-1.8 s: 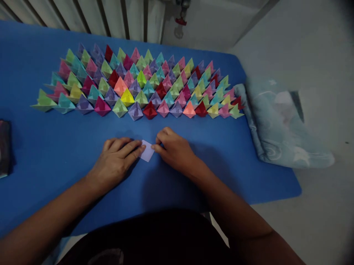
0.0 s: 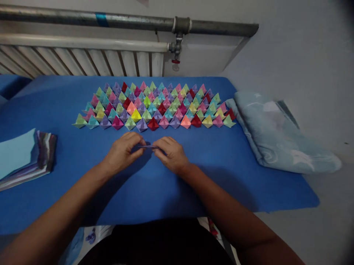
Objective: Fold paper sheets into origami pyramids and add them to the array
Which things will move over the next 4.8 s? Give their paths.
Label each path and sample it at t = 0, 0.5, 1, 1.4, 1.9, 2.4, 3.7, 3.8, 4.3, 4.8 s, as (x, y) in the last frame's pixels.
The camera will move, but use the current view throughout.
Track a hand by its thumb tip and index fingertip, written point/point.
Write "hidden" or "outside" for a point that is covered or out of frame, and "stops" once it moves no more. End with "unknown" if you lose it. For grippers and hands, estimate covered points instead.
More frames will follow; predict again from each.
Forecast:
lavender origami paper: (148, 146) (148, 155) (151, 156) (151, 155) (150, 153) (151, 153) (153, 154) (154, 154) (153, 151) (145, 139)
left hand: (144, 147)/(144, 148) (143, 156)/(148, 154) (146, 159)/(151, 156) (146, 160)/(150, 157) (145, 153)/(144, 156) (146, 150)/(143, 154) (147, 154)/(150, 153) (148, 154)/(150, 153) (150, 151)/(152, 152) (143, 141)/(143, 142)
right hand: (153, 148)/(150, 149) (157, 155)/(150, 154) (163, 158)/(153, 154) (156, 161)/(153, 160) (156, 154)/(156, 156) (156, 153)/(157, 155) (158, 153)/(152, 153) (159, 150)/(153, 153) (163, 143)/(157, 143) (146, 142)/(149, 141)

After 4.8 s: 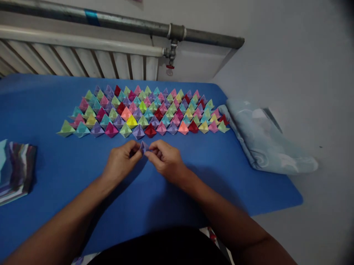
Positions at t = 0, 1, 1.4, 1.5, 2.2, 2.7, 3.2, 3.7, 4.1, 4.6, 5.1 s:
lavender origami paper: (144, 149) (144, 149) (144, 145) (147, 146) (149, 150) (151, 152) (147, 153) (147, 153) (147, 157) (146, 165) (147, 165)
left hand: (142, 151)/(141, 151) (143, 149)/(141, 145) (146, 149)/(141, 141) (147, 152)/(142, 142) (149, 154)/(143, 163) (149, 155)/(139, 164) (146, 150)/(141, 159) (148, 149)/(143, 156) (147, 154)/(141, 158) (144, 163)/(145, 165) (143, 167)/(148, 168)
right hand: (146, 152)/(148, 151) (152, 147)/(143, 147) (154, 148)/(147, 145) (154, 143)/(151, 143) (149, 145)/(151, 151) (149, 146)/(153, 154) (146, 154)/(149, 157) (145, 159)/(147, 162) (150, 152)/(151, 148) (151, 164)/(146, 167) (151, 171)/(148, 166)

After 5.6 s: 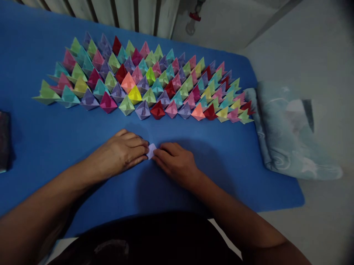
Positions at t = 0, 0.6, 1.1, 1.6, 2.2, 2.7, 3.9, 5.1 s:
left hand: (148, 155)/(149, 152) (149, 154)/(151, 151) (149, 151)/(147, 150) (150, 146)/(143, 150) (149, 143)/(142, 148) (147, 146)/(141, 149) (142, 150)/(136, 148) (146, 150)/(145, 145)
right hand: (155, 156)/(155, 154) (157, 154)/(156, 155) (157, 151)/(158, 154) (155, 148)/(159, 152) (156, 147)/(159, 152) (151, 147)/(159, 149) (150, 150)/(158, 148) (157, 151)/(160, 151)

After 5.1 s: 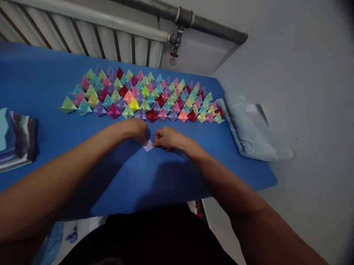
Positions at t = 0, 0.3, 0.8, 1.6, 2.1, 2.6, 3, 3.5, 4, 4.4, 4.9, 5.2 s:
left hand: (145, 144)/(143, 141) (144, 142)/(149, 142) (149, 147)/(143, 144) (154, 152)/(152, 146) (149, 151)/(150, 154) (151, 154)/(152, 151) (152, 149)/(150, 150) (149, 146)/(149, 150) (147, 146)/(147, 150) (151, 144)/(151, 147) (150, 153)/(155, 150) (147, 154)/(154, 153)
right hand: (153, 145)/(156, 143) (157, 141)/(160, 141) (150, 147)/(152, 144) (154, 149)/(153, 152) (155, 150)/(152, 149) (156, 155)/(154, 150) (156, 149)/(155, 151) (157, 145)/(159, 150) (158, 146)/(160, 151) (158, 146)/(159, 149) (160, 147)/(159, 148) (154, 145)/(153, 145)

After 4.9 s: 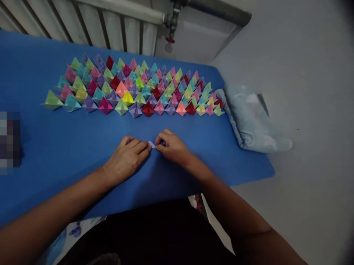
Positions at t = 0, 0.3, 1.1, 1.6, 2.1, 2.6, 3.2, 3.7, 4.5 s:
lavender origami paper: (152, 145) (149, 143) (145, 146) (146, 145) (149, 144) (157, 138) (158, 122) (154, 118) (154, 126)
left hand: (147, 151)/(152, 147) (144, 151)/(151, 150) (139, 151)/(145, 151) (139, 153)/(145, 149) (125, 141)/(134, 136) (159, 141)/(155, 137) (152, 124)/(158, 117) (153, 123)/(150, 119) (155, 124)/(153, 126)
right hand: (157, 143)/(157, 145) (151, 141)/(151, 141) (148, 146)/(148, 143) (149, 146)/(148, 142) (152, 144)/(153, 140) (168, 140)/(169, 137) (159, 120)/(160, 118) (158, 122)/(157, 122) (157, 121)/(155, 124)

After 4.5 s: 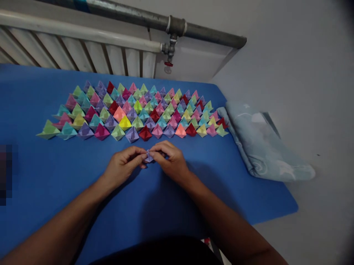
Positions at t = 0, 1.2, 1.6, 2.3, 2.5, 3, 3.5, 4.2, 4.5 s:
lavender origami paper: (148, 157) (148, 157) (147, 158) (147, 153) (146, 155) (145, 157) (147, 162) (147, 164) (142, 156)
left hand: (149, 155)/(148, 156) (147, 154)/(148, 155) (147, 155)/(149, 156) (148, 158)/(144, 148) (143, 155)/(143, 148) (143, 155)/(147, 152) (146, 157)/(147, 155) (144, 158)/(146, 157) (140, 153)/(141, 149)
right hand: (151, 151)/(149, 155) (152, 154)/(151, 154) (151, 156)/(151, 160) (153, 154)/(152, 159) (152, 158)/(151, 162) (146, 159)/(147, 153) (151, 156)/(147, 159) (149, 158)/(145, 159) (144, 161)/(147, 155)

